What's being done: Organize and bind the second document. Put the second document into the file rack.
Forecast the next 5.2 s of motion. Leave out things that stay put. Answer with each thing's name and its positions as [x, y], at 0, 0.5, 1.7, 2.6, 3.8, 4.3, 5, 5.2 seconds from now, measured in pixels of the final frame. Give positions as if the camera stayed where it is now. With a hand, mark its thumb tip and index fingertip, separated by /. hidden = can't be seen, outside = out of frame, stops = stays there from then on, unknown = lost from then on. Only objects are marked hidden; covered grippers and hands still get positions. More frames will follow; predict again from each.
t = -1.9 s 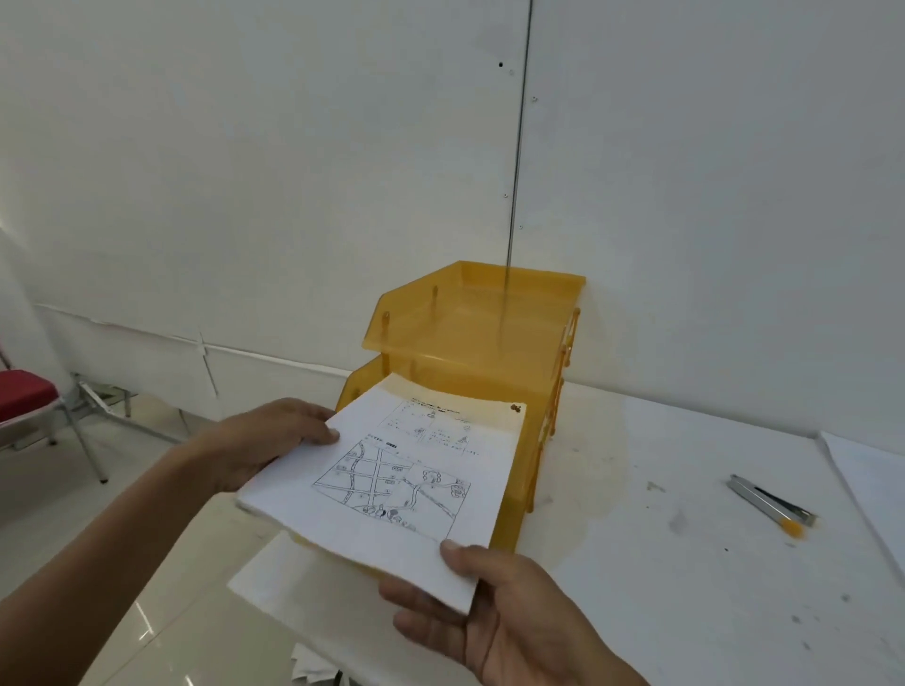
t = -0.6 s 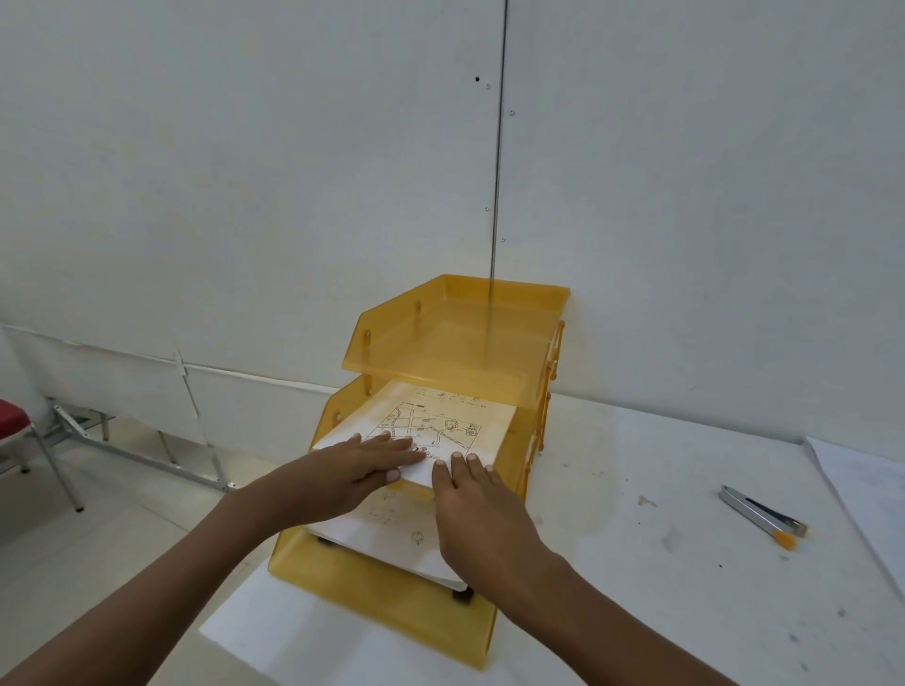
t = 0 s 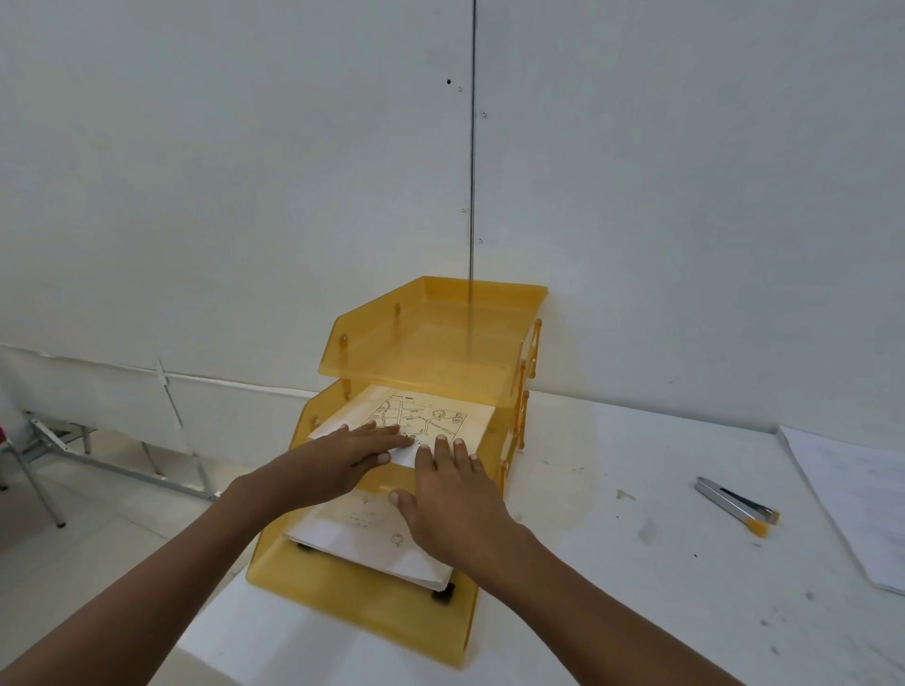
paper document with map drawing: [410, 420] [416, 418] [441, 421] stops
paper document with lines of text: [855, 498] [855, 498] [855, 498] outside [785, 478] stops
left hand: [384, 453]/[411, 436] [405, 452]/[418, 433] [845, 514]/[842, 512] [852, 511]/[845, 506] [747, 474]/[741, 446] [735, 473]/[745, 448] [795, 332]/[803, 329] [775, 334]/[794, 319]
right hand: [398, 489]/[428, 438] [410, 488]/[412, 444] outside outside outside outside outside outside

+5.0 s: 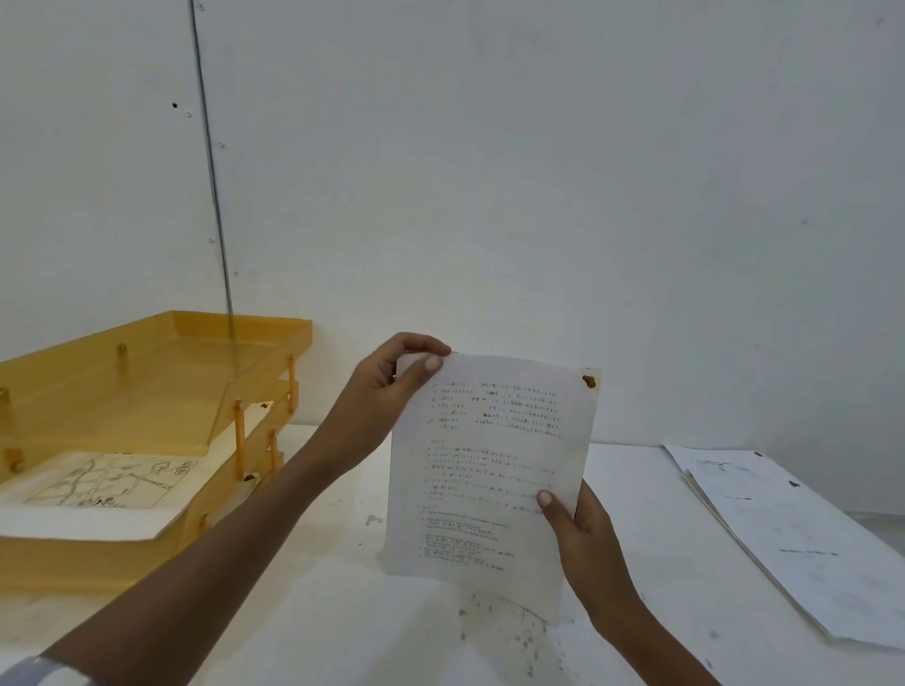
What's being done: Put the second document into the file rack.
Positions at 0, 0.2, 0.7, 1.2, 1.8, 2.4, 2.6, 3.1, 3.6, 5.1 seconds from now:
paper document with lines of text: [486, 481] [485, 481] [480, 484] [480, 484] [472, 490] [471, 501] [471, 500] [462, 490] [468, 568] [468, 627]
left hand: [433, 358]/[443, 355] [426, 360]/[439, 347] [424, 363]/[442, 357] [421, 363]/[427, 339] [398, 356]/[429, 358] [385, 360]/[416, 358] [410, 445]/[413, 416] [394, 480]/[411, 464] [394, 509]/[410, 495] [390, 542]/[396, 521]
right hand: [542, 491]/[539, 469] [541, 491]/[536, 468] [544, 393]/[558, 340] [562, 374]/[568, 384] [558, 380]/[564, 391] [530, 475]/[517, 458] [533, 475]/[522, 458] [521, 500]/[511, 478] [526, 551]/[500, 535] [514, 545]/[505, 540]

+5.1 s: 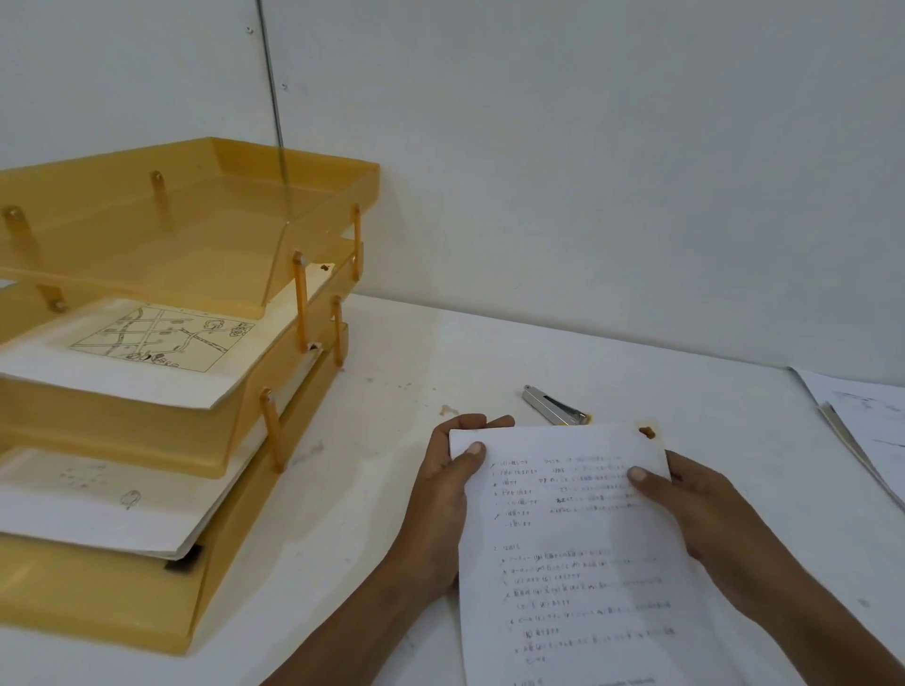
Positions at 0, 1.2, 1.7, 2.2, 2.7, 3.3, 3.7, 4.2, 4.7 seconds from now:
paper document with lines of text: [577, 559] [596, 556] [602, 558] [586, 555] [581, 557] [582, 545] stops
silver stapler with orange tip: [556, 407] [556, 407] [556, 407] [556, 407] [543, 402] [520, 350] [494, 392] [486, 391] [517, 352]
left hand: [479, 445]/[487, 423] [479, 442]/[505, 441] [488, 440]/[487, 458] [488, 456]/[507, 454] [491, 451]/[508, 451] [494, 451]/[511, 448] [497, 450]/[515, 451] [487, 445]/[510, 448] [484, 445]/[507, 450]
right hand: [632, 471]/[616, 462] [658, 476]/[635, 452] [659, 476]/[634, 452] [660, 438]/[635, 443] [549, 429]/[576, 417] [511, 356]/[508, 368] [471, 424]/[496, 419] [468, 422]/[479, 424] [491, 333]/[489, 364]

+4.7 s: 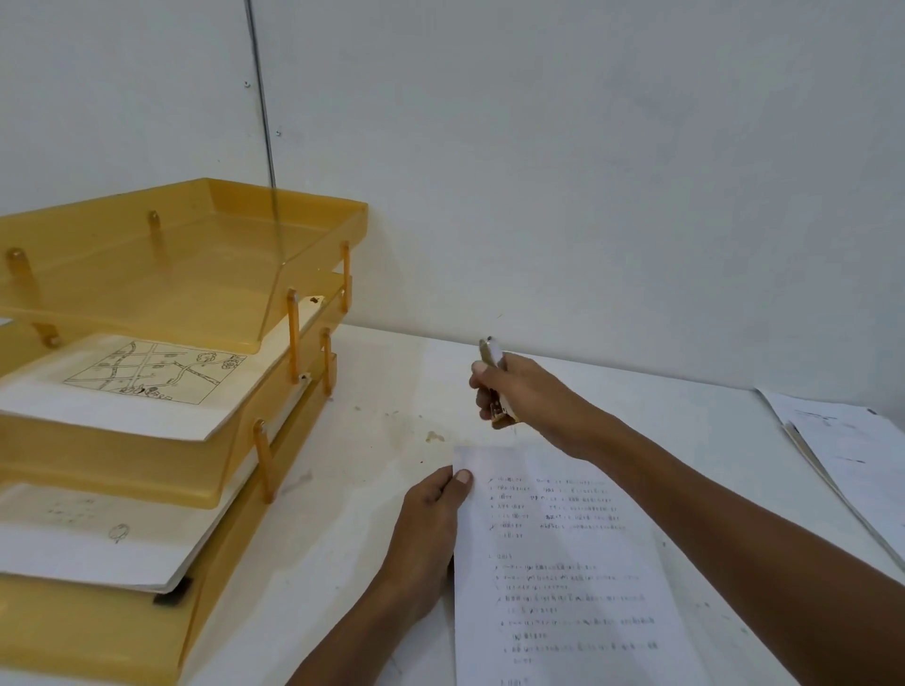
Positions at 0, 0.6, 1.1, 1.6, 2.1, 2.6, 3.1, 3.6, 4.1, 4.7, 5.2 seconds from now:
paper document with lines of text: [560, 566] [558, 574] [559, 579] [558, 579] [561, 588] [563, 589] [553, 589] [567, 635] [583, 681] outside [489, 574]
silver stapler with orange tip: [496, 380] [482, 419] [479, 426] [479, 425] [467, 434] [501, 400] [641, 450] [657, 467] stops
left hand: [468, 470]/[490, 474] [467, 471]/[491, 476] [467, 469]/[491, 477] [473, 461]/[473, 463] [475, 463]/[469, 460] [479, 481]/[465, 463] [458, 463]/[467, 465] [503, 484]/[510, 472] [535, 565]/[510, 515] [520, 563]/[504, 505] [408, 503]/[405, 428]
right hand: [472, 363]/[471, 391] [464, 403]/[474, 405] [462, 412]/[468, 417] [462, 409]/[472, 417] [451, 428]/[461, 430] [486, 383]/[489, 390] [640, 454]/[654, 460] [517, 442]/[496, 481] [541, 528]/[513, 516] [531, 511]/[506, 489] [551, 458]/[559, 423]

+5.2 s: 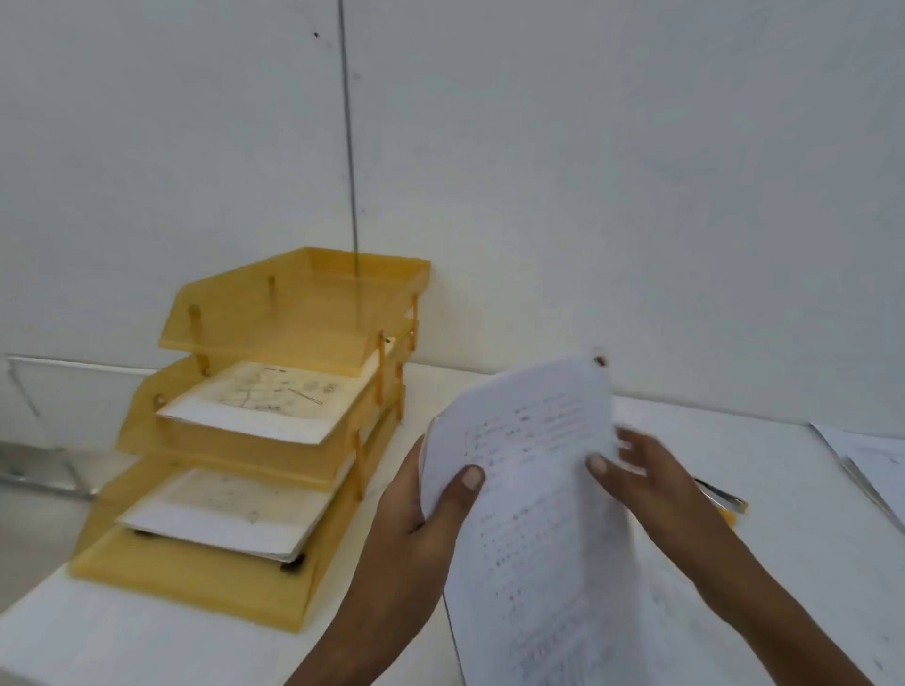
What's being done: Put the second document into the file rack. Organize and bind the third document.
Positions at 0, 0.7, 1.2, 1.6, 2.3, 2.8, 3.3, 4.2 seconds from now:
paper document with lines of text: [537, 523] [307, 507] [186, 509] [242, 439] [268, 403] [277, 399] [266, 390] [266, 390]
left hand: [479, 466]/[474, 420] [180, 574]/[187, 516] [43, 543]/[79, 524] [116, 432]/[106, 418] [194, 437]/[231, 411] [219, 416]/[245, 401] [301, 414]/[326, 407] [821, 535]/[834, 538]
right hand: [584, 450]/[594, 431] [343, 538]/[345, 490] [235, 521]/[217, 507] [240, 502]/[235, 467] [251, 449]/[242, 447] [233, 478]/[268, 428] [353, 449]/[334, 439] outside

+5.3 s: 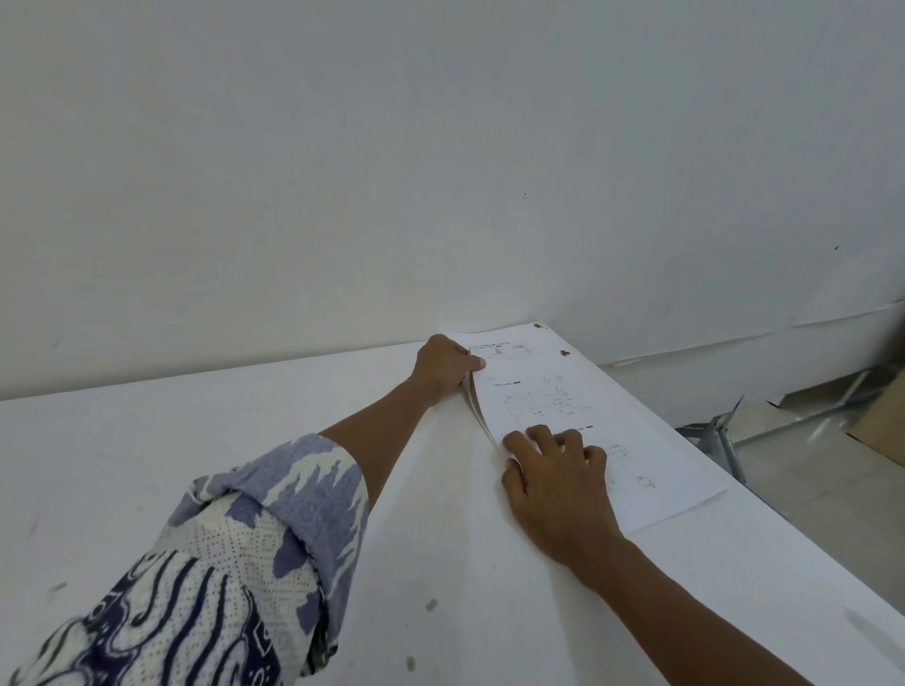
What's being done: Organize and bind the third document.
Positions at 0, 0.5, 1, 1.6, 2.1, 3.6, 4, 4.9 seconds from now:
paper document with table and cartoons: [580, 424] [573, 413] [450, 395] outside outside outside outside outside
left hand: [481, 371]/[466, 379] [488, 373]/[496, 353] [336, 296]/[352, 258] outside outside outside outside outside
right hand: [516, 463]/[512, 450] [513, 459]/[509, 453] [506, 341]/[518, 332] outside outside outside outside outside

